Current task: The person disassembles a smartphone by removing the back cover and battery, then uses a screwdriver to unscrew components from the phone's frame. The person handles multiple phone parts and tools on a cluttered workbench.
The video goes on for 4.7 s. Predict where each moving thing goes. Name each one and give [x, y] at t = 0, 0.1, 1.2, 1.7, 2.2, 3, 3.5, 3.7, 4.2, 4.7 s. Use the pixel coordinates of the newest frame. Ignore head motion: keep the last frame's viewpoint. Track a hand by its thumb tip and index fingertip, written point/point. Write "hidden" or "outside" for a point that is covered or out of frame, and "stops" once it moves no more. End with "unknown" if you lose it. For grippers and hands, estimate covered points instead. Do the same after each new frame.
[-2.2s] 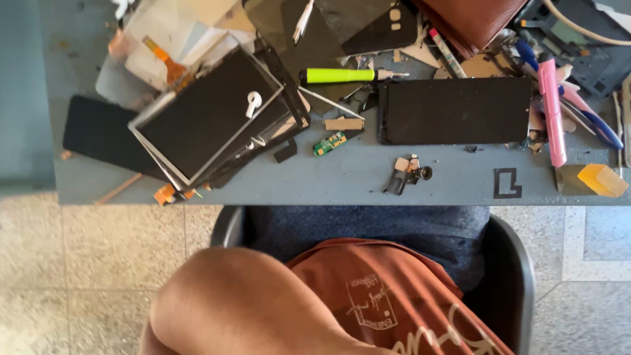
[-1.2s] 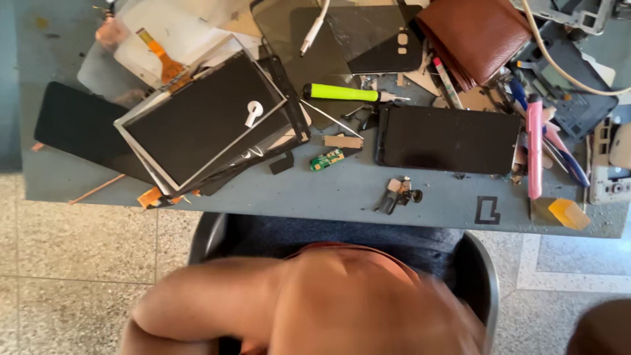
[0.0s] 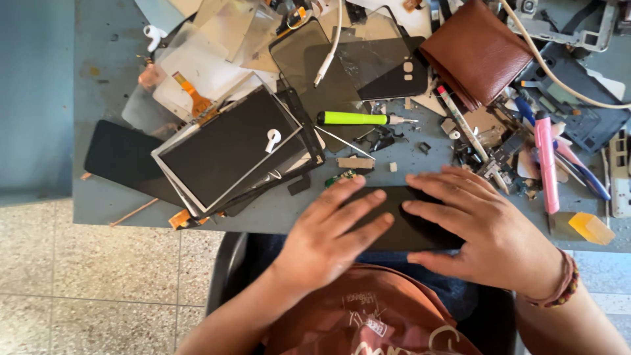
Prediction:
black smartphone: [402, 218] [400, 216] [345, 234] [336, 239] [379, 218] [390, 215] [389, 208] [386, 205] [391, 203] [391, 203]
small silver metal strip: [355, 163] [355, 163] [355, 163] [355, 163] [355, 163] [353, 162] [399, 182] [411, 202] [415, 205] [401, 197]
left hand: [366, 236]/[387, 216] [359, 233]/[380, 213] [300, 248]/[319, 235] [295, 259]/[309, 242] [335, 241]/[352, 222] [361, 252]/[365, 217] [366, 245]/[366, 207] [371, 246]/[368, 206] [394, 250]/[394, 211] [389, 252]/[390, 216]
right hand: [417, 258]/[416, 199] [419, 257]/[426, 184] [425, 225]/[425, 204] [425, 221]/[423, 200] [448, 175]/[455, 164] [373, 181]/[372, 165] [421, 190]/[417, 174] [433, 210]/[431, 192] [516, 207]/[530, 197] [545, 204]/[568, 193]

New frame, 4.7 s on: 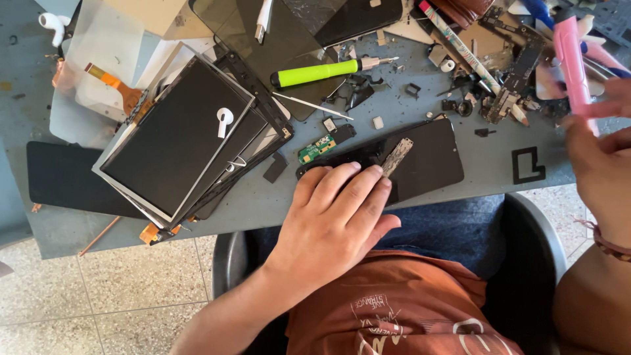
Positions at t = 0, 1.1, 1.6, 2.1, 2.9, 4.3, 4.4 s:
pink utility knife: [575, 77] [471, 229] [470, 232] [556, 215] [570, 57] [579, 67] [579, 67]
small black flex cable assembly: hidden hidden hidden hidden hidden [496, 107] [474, 117]
right hand: [578, 128]/[606, 109] [433, 203]/[451, 209] [431, 200]/[450, 211] [539, 202]/[530, 187] [519, 95]/[538, 71] [508, 117]/[522, 106] [488, 131]/[499, 117]

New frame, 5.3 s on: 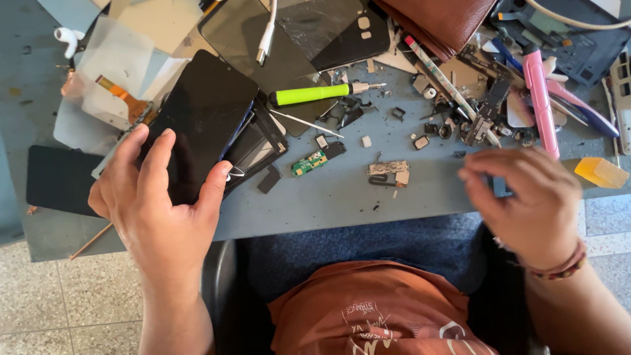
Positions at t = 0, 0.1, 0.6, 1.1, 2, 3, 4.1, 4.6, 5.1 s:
small silver metal strip: [387, 168] [387, 168] [387, 168] [385, 164] [378, 168] [375, 180] [374, 185] hidden hidden
small black flex cable assembly: [388, 178] [388, 178] [384, 180] hidden hidden [465, 90] stops
left hand: [225, 168]/[171, 141] [227, 167]/[175, 142] [325, 194]/[315, 178] [369, 183]/[372, 168] [362, 189]/[368, 167] [388, 200]/[362, 167] [362, 199]/[360, 197] [360, 193]/[362, 181] [341, 204]/[352, 184]
right hand: [463, 169]/[472, 163] [445, 183]/[452, 176] [408, 187]/[408, 180] [459, 170]/[463, 170] [391, 169]/[383, 147] [405, 180]/[400, 167] [450, 167]/[456, 157] [516, 154]/[528, 146] [431, 158]/[429, 142]

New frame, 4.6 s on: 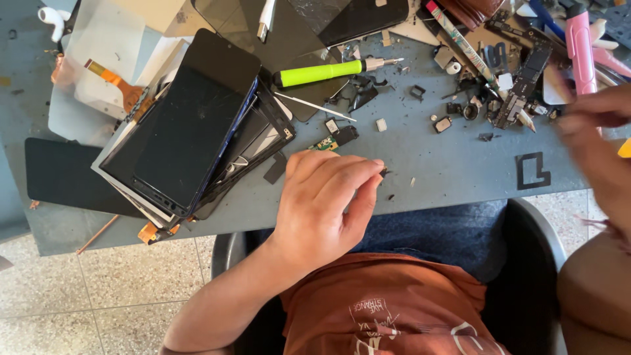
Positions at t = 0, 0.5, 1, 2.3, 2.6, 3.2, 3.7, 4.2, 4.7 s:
L-shaped dark logic board: [527, 75] [527, 75] [527, 75] [527, 75] [529, 72] [534, 53] [427, 155] [402, 166] [408, 158]
left hand: [374, 179]/[377, 167] [354, 192]/[366, 170] [349, 180]/[355, 165] [317, 164]/[308, 139] [350, 188]/[347, 168] [339, 174]/[346, 160] [372, 194]/[360, 160] [374, 196]/[376, 176] [383, 198]/[383, 166]
right hand: [548, 133]/[563, 124] [454, 140]/[453, 122] [448, 148]/[449, 130] [556, 103]/[576, 77] [511, 122]/[512, 99] [532, 102]/[543, 88] [485, 185]/[482, 173] [569, 117]/[574, 113] [603, 87]/[607, 78]

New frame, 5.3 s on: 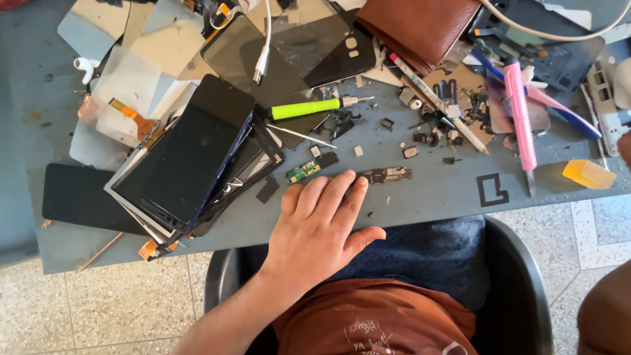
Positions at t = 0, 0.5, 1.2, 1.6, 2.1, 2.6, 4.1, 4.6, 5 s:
metal tweezers: [595, 123] [526, 225] [428, 233] [424, 233] [422, 234] [418, 234] [419, 229] [429, 221] [425, 221]
right hand: [600, 139]/[605, 134] [497, 211]/[504, 214] [404, 209]/[421, 214] [398, 211]/[413, 213] [399, 210]/[413, 213] [394, 209]/[410, 213] [397, 209]/[408, 207] [402, 207]/[410, 200] [400, 205]/[407, 199]

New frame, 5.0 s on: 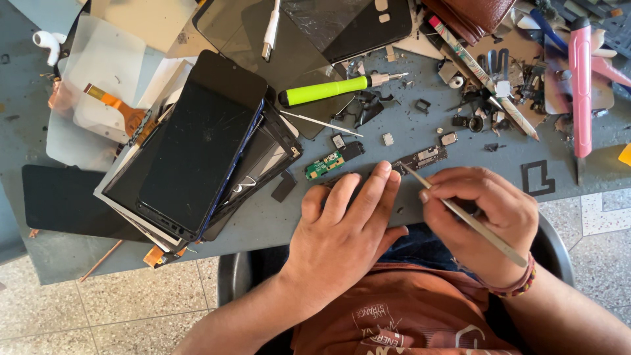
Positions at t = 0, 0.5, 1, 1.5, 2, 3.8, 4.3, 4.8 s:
L-shaped dark logic board: [418, 160] [417, 160] [417, 159] [416, 159] [416, 159] [418, 157] [418, 154] [404, 161]
metal tweezers: [463, 214] [462, 216] [461, 216] [463, 215] [462, 213] hidden hidden [366, 5]
left hand: [398, 231]/[390, 177] [398, 231]/[390, 177] [398, 231]/[389, 178] [398, 229]/[389, 177] [396, 230]/[388, 177] [401, 227]/[394, 170] [402, 228]/[393, 166] [329, 191]/[290, 149]

